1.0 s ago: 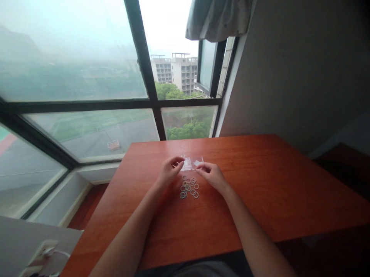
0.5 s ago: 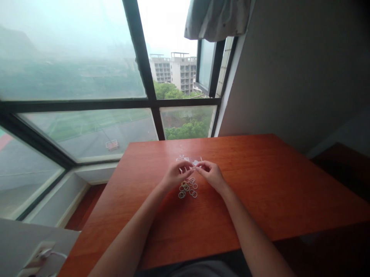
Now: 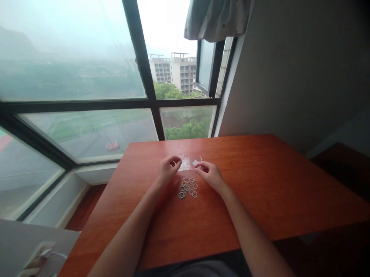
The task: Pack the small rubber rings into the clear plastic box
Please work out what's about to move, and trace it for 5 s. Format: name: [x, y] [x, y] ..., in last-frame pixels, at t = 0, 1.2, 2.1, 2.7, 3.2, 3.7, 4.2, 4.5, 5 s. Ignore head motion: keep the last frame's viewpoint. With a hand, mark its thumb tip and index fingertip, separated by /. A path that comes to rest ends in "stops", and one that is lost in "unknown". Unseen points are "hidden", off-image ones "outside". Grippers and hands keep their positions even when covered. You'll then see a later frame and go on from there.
small pale rubber ring: [194, 195] [194, 194] [192, 169] [184, 163] hidden hidden hidden hidden hidden
small pale rubber ring: [195, 186] [195, 186] [195, 186] [195, 186] [195, 186] [195, 186] [195, 185] [195, 185] [194, 169]
left hand: [181, 162]/[181, 163] [174, 162]/[175, 161] [189, 168]/[190, 169] [184, 164]/[184, 164] [177, 160]/[176, 160] [176, 162]/[176, 161] [176, 162]/[176, 161] [176, 162]/[177, 161] [194, 170]/[194, 170]
right hand: [196, 170]/[195, 169] [196, 195]/[194, 194] [195, 171]/[197, 172] [196, 171]/[196, 172] [196, 174]/[195, 175] [196, 185]/[195, 184] [196, 187]/[196, 187] [196, 185]/[196, 186] [196, 171]/[197, 171]

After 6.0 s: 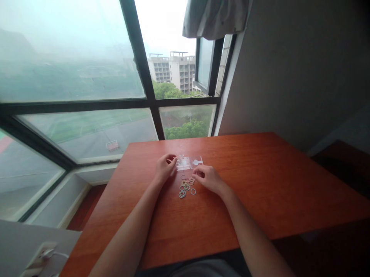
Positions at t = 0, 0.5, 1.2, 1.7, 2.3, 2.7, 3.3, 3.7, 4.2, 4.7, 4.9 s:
small pale rubber ring: hidden hidden hidden hidden [192, 184] [193, 183] [192, 172] [193, 170] [180, 164] hidden hidden
left hand: [177, 159]/[176, 159] [176, 160]/[176, 159] [177, 161]/[177, 160] [177, 161]/[177, 160] [178, 162]/[178, 161] [178, 162]/[178, 161] [182, 164]/[183, 163] [193, 172]/[194, 173] [180, 165]/[181, 166] stops
right hand: [194, 176]/[194, 177] [195, 177]/[194, 178] [194, 182]/[192, 179] [193, 186]/[191, 181] [195, 183]/[192, 181] [195, 183]/[195, 184] [194, 173]/[195, 175] [194, 171]/[195, 173] [194, 173]/[194, 173] [192, 184]/[192, 183] [192, 186]/[191, 183]

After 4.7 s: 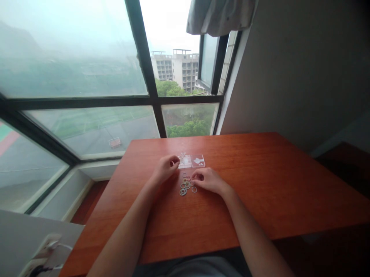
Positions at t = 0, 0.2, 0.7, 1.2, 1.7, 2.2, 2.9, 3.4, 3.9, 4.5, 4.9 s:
small pale rubber ring: hidden hidden hidden [193, 181] [193, 171] [192, 166] [179, 160] hidden hidden hidden hidden
small pale rubber ring: hidden hidden hidden hidden hidden hidden hidden hidden [186, 183] [187, 183] [192, 170]
left hand: [179, 163]/[179, 164] [178, 163]/[179, 163] [178, 163]/[180, 162] [178, 163]/[180, 162] [185, 164]/[186, 165] [190, 166]/[190, 168] [178, 160]/[178, 158] [178, 160]/[178, 159] [178, 160]/[179, 159] [178, 161]/[179, 160] [184, 161]/[184, 161]
right hand: [193, 182]/[193, 180] [193, 184]/[192, 181] [195, 178]/[195, 179] [195, 184]/[193, 181] [195, 173]/[196, 174] [195, 170]/[196, 170] [194, 175]/[194, 176] [188, 180]/[186, 179] [189, 182]/[185, 181] [190, 183]/[186, 181] [192, 172]/[192, 172]

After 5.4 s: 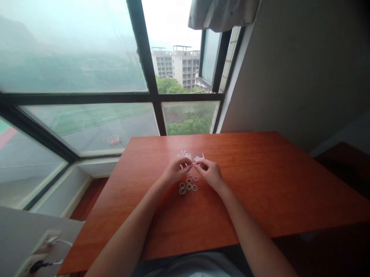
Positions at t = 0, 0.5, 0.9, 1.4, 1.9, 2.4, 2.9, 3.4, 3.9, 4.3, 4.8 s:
small pale rubber ring: [193, 164] [180, 158] hidden hidden hidden hidden hidden hidden hidden hidden hidden
small yellowish rubber ring: [189, 181] [189, 181] [189, 181] [189, 181] [189, 181] [189, 181] [196, 163] [192, 164] [181, 160] hidden hidden
left hand: [192, 165]/[192, 167] [179, 158]/[179, 159] [178, 159]/[179, 159] [178, 158]/[179, 159] [178, 159]/[180, 159] [180, 160]/[181, 160] [188, 161]/[187, 163] [191, 164]/[190, 166] [179, 158]/[179, 159] stops
right hand: [195, 166]/[195, 166] [194, 168]/[193, 168] [194, 170]/[192, 170] [192, 181]/[187, 178] [191, 181]/[189, 180] [191, 180]/[190, 181] [197, 166]/[197, 166] [196, 167]/[196, 167] [193, 177]/[192, 177] [194, 179]/[190, 178] [191, 180]/[190, 179]

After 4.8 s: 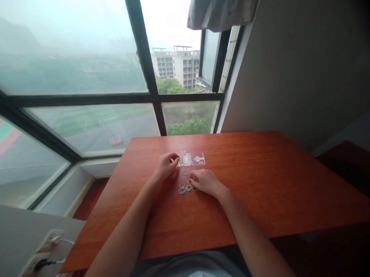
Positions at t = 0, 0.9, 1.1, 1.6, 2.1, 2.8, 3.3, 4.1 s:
small pale rubber ring: [190, 181] [193, 165] [184, 161] hidden hidden hidden hidden hidden
left hand: [180, 159]/[180, 160] [192, 165]/[191, 167] [184, 161]/[184, 163] [178, 159]/[179, 160] stops
right hand: [191, 180]/[190, 179] [196, 165]/[196, 164] [196, 167]/[195, 161] [198, 169]/[196, 168] [196, 175]/[194, 175] [194, 179]/[191, 178] [190, 189]/[190, 185] [193, 187]/[192, 184]

